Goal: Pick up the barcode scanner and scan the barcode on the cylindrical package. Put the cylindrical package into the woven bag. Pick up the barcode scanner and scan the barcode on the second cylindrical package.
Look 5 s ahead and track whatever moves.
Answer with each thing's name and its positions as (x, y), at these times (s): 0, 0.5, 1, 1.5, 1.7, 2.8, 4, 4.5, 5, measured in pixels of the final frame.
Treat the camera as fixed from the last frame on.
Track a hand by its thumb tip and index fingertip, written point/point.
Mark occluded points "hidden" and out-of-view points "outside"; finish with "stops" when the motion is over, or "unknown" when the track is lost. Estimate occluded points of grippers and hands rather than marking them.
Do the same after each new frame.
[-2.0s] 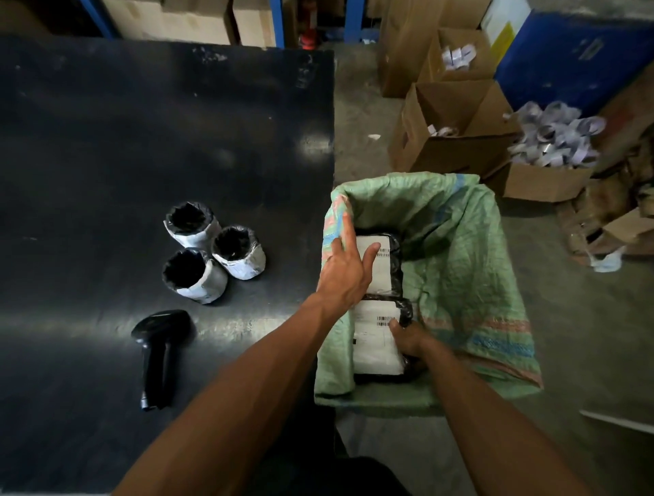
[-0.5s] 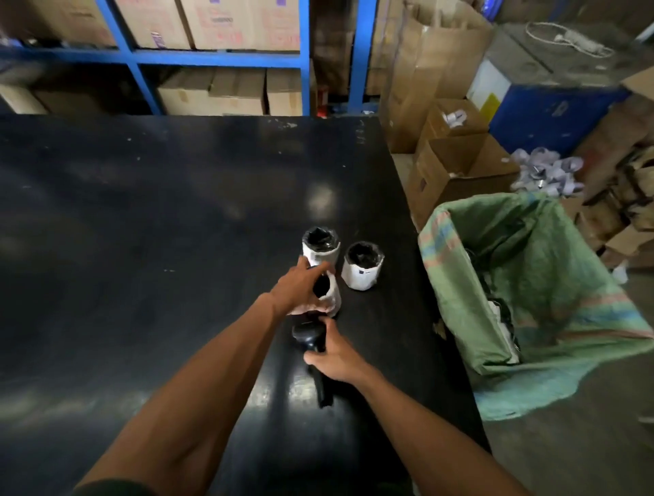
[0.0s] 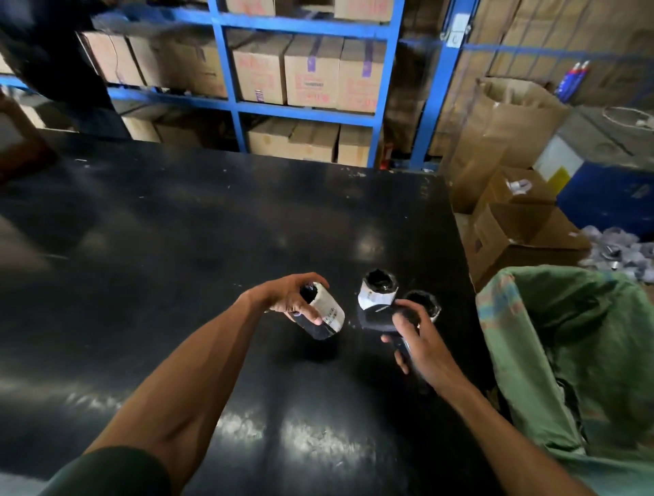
black barcode scanner: (393, 329) (396, 327) (406, 380) (402, 386) (402, 386) (402, 386) (402, 386) (407, 390) (442, 331)
cylindrical package with white label: (319, 311) (321, 315) (345, 311) (411, 282) (481, 274) (541, 341) (548, 348) stops
cylindrical package with white label: (422, 305) (422, 305) (422, 305) (422, 305) (422, 305) (422, 305) (422, 305) (420, 316) (380, 268)
left hand: (318, 325)/(328, 291) (320, 327)/(332, 295) (349, 327)/(353, 290) (415, 300)/(407, 262) (490, 297)/(474, 255) (526, 296)/(499, 271) (442, 310)/(452, 274) (412, 323)/(432, 292) (374, 289)/(380, 255)
right hand: (390, 316)/(392, 305) (390, 317)/(391, 304) (392, 369)/(414, 352) (430, 322)/(441, 321) (495, 277)/(483, 282) (536, 341)/(544, 332) (506, 305)/(502, 294) (400, 384)/(413, 353) (435, 327)/(443, 303)

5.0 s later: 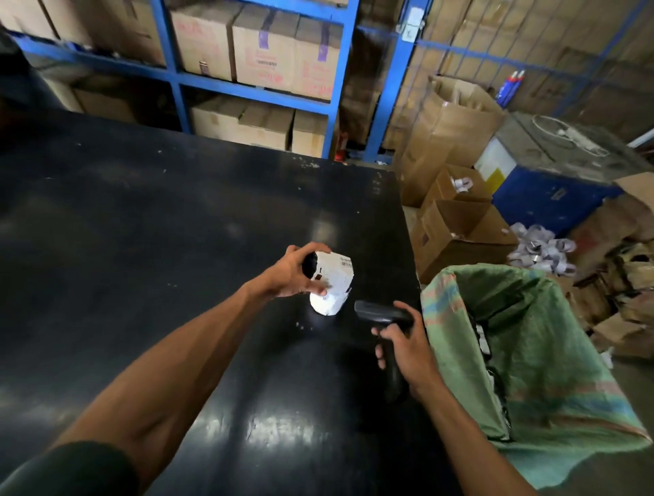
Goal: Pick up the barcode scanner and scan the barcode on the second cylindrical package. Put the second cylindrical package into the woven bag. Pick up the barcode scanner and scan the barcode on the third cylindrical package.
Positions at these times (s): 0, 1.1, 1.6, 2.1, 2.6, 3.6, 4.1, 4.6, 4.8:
black barcode scanner: (388, 335) (367, 326) (355, 389) (359, 376) (359, 376) (359, 376) (359, 376) (355, 386) (364, 371)
cylindrical package with white label: (329, 270) (310, 277) (335, 299) (481, 289) (512, 360) (490, 364) stops
cylindrical package with white label: (328, 300) (328, 300) (328, 300) (328, 300) (328, 300) (328, 300) (328, 300) (329, 297) (327, 283)
left hand: (322, 293)/(329, 256) (302, 303)/(308, 266) (336, 322)/(331, 280) (486, 326)/(476, 276) (477, 293)/(449, 269) (471, 291)/(451, 268) (336, 298)/(362, 268) (314, 289)/(352, 284) (315, 295)/(329, 259)
right hand: (382, 332)/(390, 307) (356, 323)/(370, 298) (351, 377)/(372, 360) (485, 281)/(494, 286) (508, 361)/(519, 347) (495, 311)/(501, 301) (391, 342)/(393, 328) (349, 382)/(371, 358) (352, 366)/(362, 344)

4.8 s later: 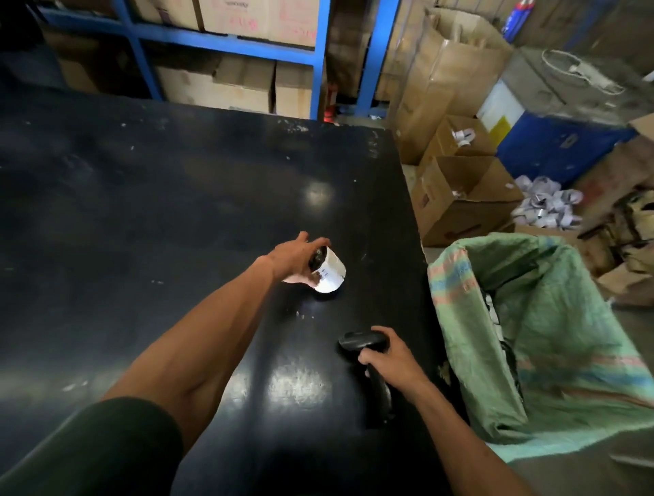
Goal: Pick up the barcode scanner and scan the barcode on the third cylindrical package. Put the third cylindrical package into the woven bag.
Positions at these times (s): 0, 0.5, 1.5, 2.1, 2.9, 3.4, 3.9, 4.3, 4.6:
black barcode scanner: (372, 363) (375, 289) (388, 303) (358, 381) (366, 369) stops
cylindrical package with white label: (326, 269) (310, 266) (326, 273) (329, 281) (558, 276) (531, 377) (515, 378) (547, 380) hidden
left hand: (314, 285)/(326, 242) (311, 292)/(306, 248) (323, 292)/(318, 249) (326, 299)/(318, 256) (545, 317)/(537, 271) (491, 282)/(465, 254) (483, 287)/(463, 257) (466, 286)/(441, 263) (347, 328)/(323, 315)
right hand: (360, 361)/(368, 333) (365, 271)/(373, 258) (373, 287)/(388, 271) (347, 379)/(368, 350) (541, 266)/(550, 267) (514, 378)/(524, 348) (495, 376)/(509, 354) (516, 303)/(518, 293) (439, 312)/(435, 298)

